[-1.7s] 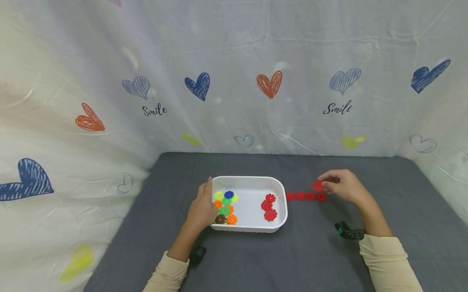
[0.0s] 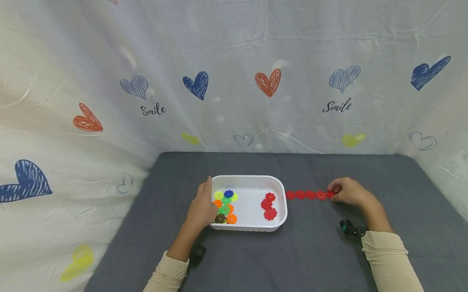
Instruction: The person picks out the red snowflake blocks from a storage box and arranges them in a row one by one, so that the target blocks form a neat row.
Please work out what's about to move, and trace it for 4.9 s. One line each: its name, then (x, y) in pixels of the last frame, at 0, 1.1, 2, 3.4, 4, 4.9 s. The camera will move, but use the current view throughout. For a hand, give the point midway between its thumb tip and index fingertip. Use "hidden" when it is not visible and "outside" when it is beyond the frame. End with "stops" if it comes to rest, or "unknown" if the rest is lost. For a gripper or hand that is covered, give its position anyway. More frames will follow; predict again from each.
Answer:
red snowflake block: (270, 197) (270, 197) hidden (255, 198) (255, 197) (274, 196)
right hand: (330, 197) (308, 187) (257, 209) (250, 201) (251, 201) (271, 199)

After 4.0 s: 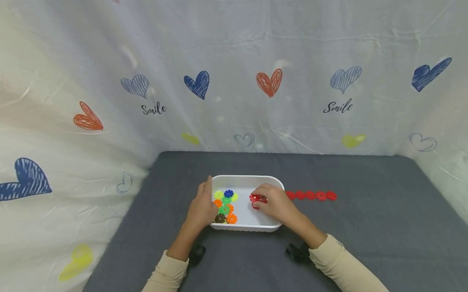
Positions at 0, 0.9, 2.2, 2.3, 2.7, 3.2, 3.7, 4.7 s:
red snowflake block: (255, 197) (274, 196) (337, 188) (339, 189) (343, 193) stops
right hand: (251, 201) (272, 199) (335, 192) (337, 193) (341, 196) (340, 195) (338, 195) (281, 199)

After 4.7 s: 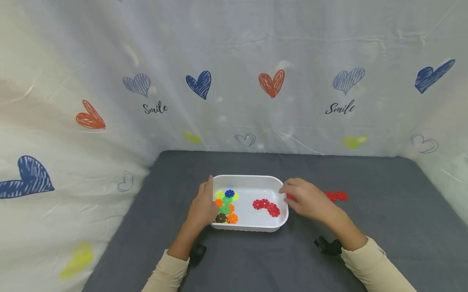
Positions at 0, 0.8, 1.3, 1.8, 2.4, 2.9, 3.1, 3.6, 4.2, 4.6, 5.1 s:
red snowflake block: (257, 204) (261, 205) (264, 207) (262, 200) (262, 197) (265, 196) (270, 195) (287, 190) (326, 188) (349, 191) (354, 195)
right hand: (282, 199) (266, 212) (264, 211) (259, 204) (258, 200) (263, 199) (267, 198) (286, 193) (323, 191) (347, 195) (353, 197)

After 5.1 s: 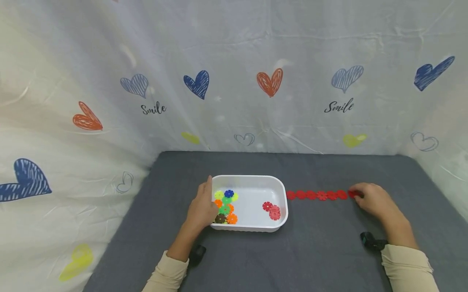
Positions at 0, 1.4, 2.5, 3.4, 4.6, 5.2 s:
red snowflake block: (274, 214) (274, 214) (274, 214) hidden (256, 190) (257, 189)
right hand: (352, 196) (351, 197) (275, 202) (262, 203) (257, 189) (259, 190)

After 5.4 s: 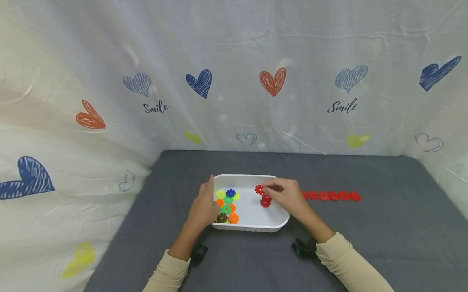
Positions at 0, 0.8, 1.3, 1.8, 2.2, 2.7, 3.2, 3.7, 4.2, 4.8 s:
red snowflake block: (260, 190) (289, 184) (331, 179) (358, 186) (367, 193) (366, 196) stops
right hand: (262, 190) (292, 183) (333, 177) (362, 184) (371, 193) (371, 195) (371, 195) (343, 185) (283, 186) (265, 201)

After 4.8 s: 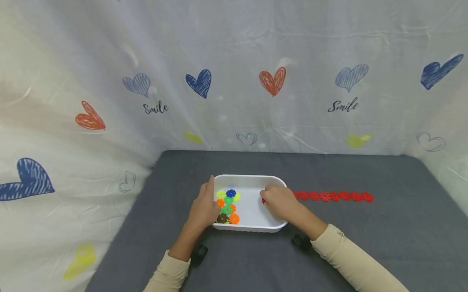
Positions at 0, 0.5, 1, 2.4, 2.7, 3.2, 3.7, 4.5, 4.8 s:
red snowflake block: (265, 197) (264, 196) (262, 194) (280, 185) (293, 184) (319, 183) (338, 180) (374, 191) (381, 196)
right hand: (265, 202) (262, 200) (260, 195) (282, 185) (296, 182) (320, 181) (342, 179) (374, 191) (384, 196)

